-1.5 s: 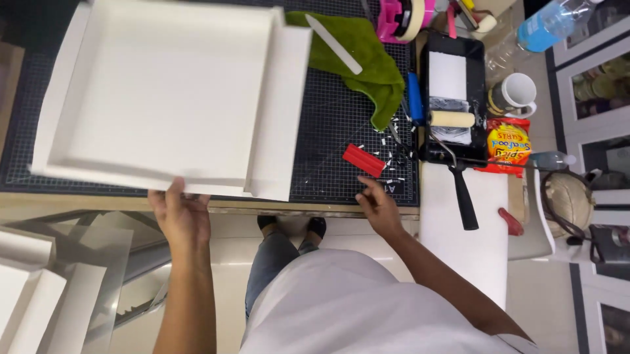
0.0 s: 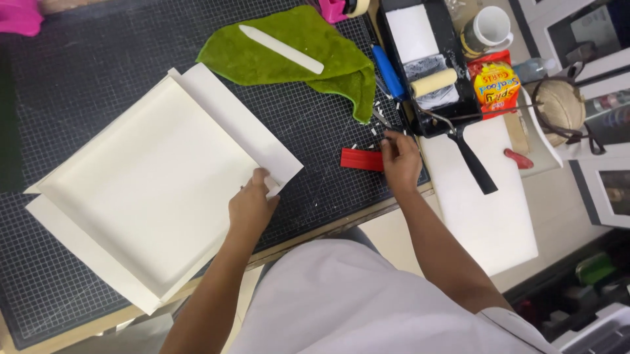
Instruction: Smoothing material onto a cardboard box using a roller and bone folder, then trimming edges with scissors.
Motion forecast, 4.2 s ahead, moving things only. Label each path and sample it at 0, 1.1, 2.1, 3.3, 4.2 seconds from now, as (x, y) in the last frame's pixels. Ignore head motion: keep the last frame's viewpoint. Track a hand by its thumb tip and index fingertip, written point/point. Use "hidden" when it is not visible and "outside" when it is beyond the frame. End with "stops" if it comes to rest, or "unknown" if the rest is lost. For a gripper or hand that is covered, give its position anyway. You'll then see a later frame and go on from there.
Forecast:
white cardboard box tray: (157, 187) (156, 179) (172, 157) outside outside
black-handled scissors: (388, 127) (388, 127) (390, 128) (394, 139) (141, 292)
left hand: (274, 199)/(267, 177) (265, 160)/(266, 149) (262, 144)/(248, 129) outside outside
right hand: (386, 142)/(386, 137) (343, 159)/(337, 150) (392, 139)/(396, 127) (404, 158)/(412, 145) outside/(142, 341)

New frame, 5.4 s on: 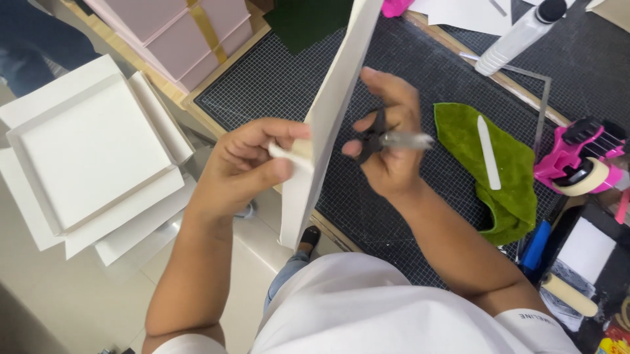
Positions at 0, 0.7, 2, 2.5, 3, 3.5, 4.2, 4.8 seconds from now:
white cardboard box tray: (323, 123) (303, 144) (317, 170) (427, 97) (386, 137) (376, 138) (399, 146) (394, 146)
black-handled scissors: (386, 141) (358, 201) (421, 99) (524, 78) (459, 160) (471, 144) (462, 105) (463, 95)
left hand: (290, 166)/(305, 132) (353, 61)/(359, 31) (390, 105)/(416, 42) (405, 149)/(442, 58) (292, 224)/(329, 165) (457, 60)/(456, 48) (476, 72)/(482, 67) (474, 68)/(476, 64)
right hand: (349, 146)/(360, 123) (340, 213)/(338, 183) (403, 117)/(419, 119) (489, 87)/(484, 83) (415, 165)/(430, 133) (435, 153)/(434, 125) (437, 127)/(448, 130) (439, 116)/(459, 127)

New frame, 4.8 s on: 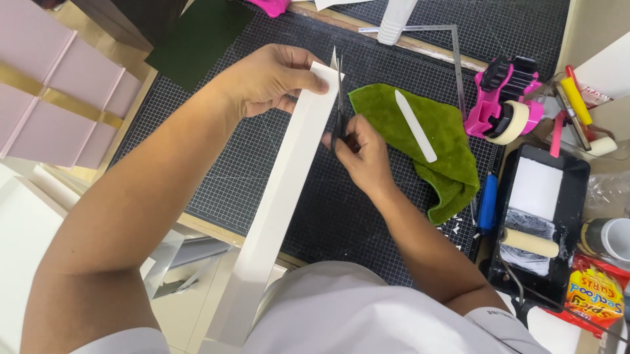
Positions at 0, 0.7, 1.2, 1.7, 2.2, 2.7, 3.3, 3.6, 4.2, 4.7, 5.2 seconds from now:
white cardboard box tray: (279, 197) (249, 152) (282, 178) (260, 226) (224, 268) (215, 274) (216, 277) (216, 272) (177, 193) (198, 177) (194, 176)
black-handled scissors: (340, 110) (373, 86) (396, 70) (351, 117) (332, 139) (318, 146) (320, 142) (331, 134) (407, 202) (466, 244) (459, 253)
left hand: (326, 90)/(330, 83) (219, 188)/(200, 14) (194, 313)/(202, 214) (227, 124)/(296, 109) (272, 163)/(272, 98) (276, 175)/(267, 92) (280, 180)/(276, 98) (274, 176)/(269, 93) (235, 147)/(241, 76) (299, 189)/(300, 150) (279, 208)/(281, 183)
right hand: (326, 138)/(348, 144) (346, 107)/(353, 100) (351, 93)/(372, 76) (303, 151)/(335, 107) (282, 174)/(300, 138) (302, 184)/(330, 165) (306, 177)/(337, 166) (321, 161)/(336, 165) (399, 216)/(416, 221) (458, 261)/(460, 258) (362, 205)/(365, 188)

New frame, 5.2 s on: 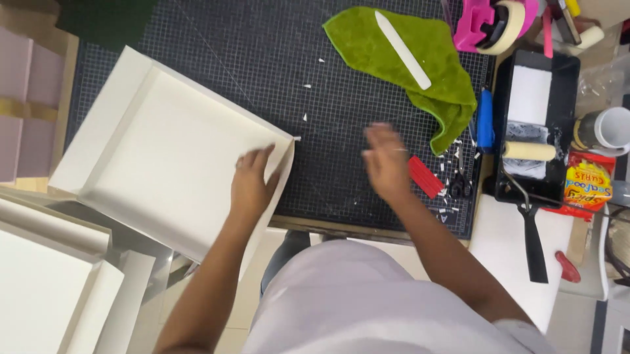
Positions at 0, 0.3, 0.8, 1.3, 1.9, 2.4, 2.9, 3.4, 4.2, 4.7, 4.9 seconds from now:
white cardboard box tray: (172, 157) (168, 157) (171, 153) (170, 151) (182, 153) (184, 154) (229, 139) (250, 118) (258, 117) stops
thin glue brush: hidden hidden hidden hidden hidden hidden hidden hidden (615, 207) (587, 204) (604, 201)
red plastic squeegee: (425, 177) (425, 177) (425, 177) (425, 177) (425, 177) (429, 179) (450, 190) stops
left hand: (278, 171)/(273, 144) (256, 196)/(255, 174) (257, 186)/(260, 167) (259, 181)/(257, 162) (268, 173)/(267, 156) (270, 170)/(269, 155) (320, 141)/(317, 125) (344, 113)/(350, 90) (335, 83)/(336, 57) (379, 76)/(385, 65) (388, 66)/(384, 59)
right hand: (365, 148)/(365, 129) (277, 100)/(285, 65) (363, 104)/(392, 85) (285, 118)/(298, 82) (291, 117)/(292, 87) (390, 114)/(422, 103) (377, 145)/(402, 118) (407, 231)/(408, 236) (546, 231)/(546, 233) (590, 191)/(578, 199) (624, 195)/(601, 198)

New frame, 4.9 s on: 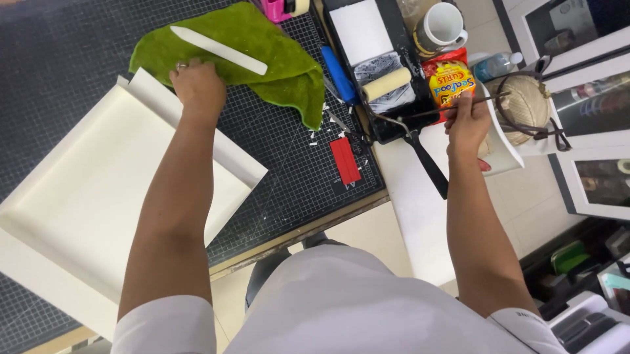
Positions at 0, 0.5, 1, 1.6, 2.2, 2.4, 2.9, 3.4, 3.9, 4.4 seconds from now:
white cardboard box tray: (120, 197) (120, 197) (120, 197) (120, 204) (116, 211) (119, 213) (124, 217) (124, 215) (119, 219) (115, 225)
green cloth: (236, 54) (234, 42) (271, 100) stops
white bone folder: (219, 50) (220, 23) (227, 34) (227, 34) hidden hidden hidden hidden hidden hidden
thin glue brush: (455, 106) (404, 50) (402, 60) (401, 64) (392, 67) (377, 73) (275, 182) (277, 182) (397, 71) (342, 79)
left hand: (214, 79)/(209, 74) (197, 56)/(210, 37) (206, 143)/(201, 127) (243, 202)/(215, 164) (243, 200)/(216, 169) (248, 198)/(214, 164) (252, 215)/(221, 184) (251, 214)/(222, 183) (242, 253)/(210, 214) (218, 188)/(184, 172)
right hand: (469, 91)/(455, 103) (393, 47)/(389, 53) (406, 58)/(393, 67) (388, 59)/(387, 64) (385, 59)/(385, 65) (391, 63)/(380, 66) (271, 174)/(271, 185) (276, 171)/(275, 182) (380, 67)/(381, 72) (357, 69)/(350, 65)

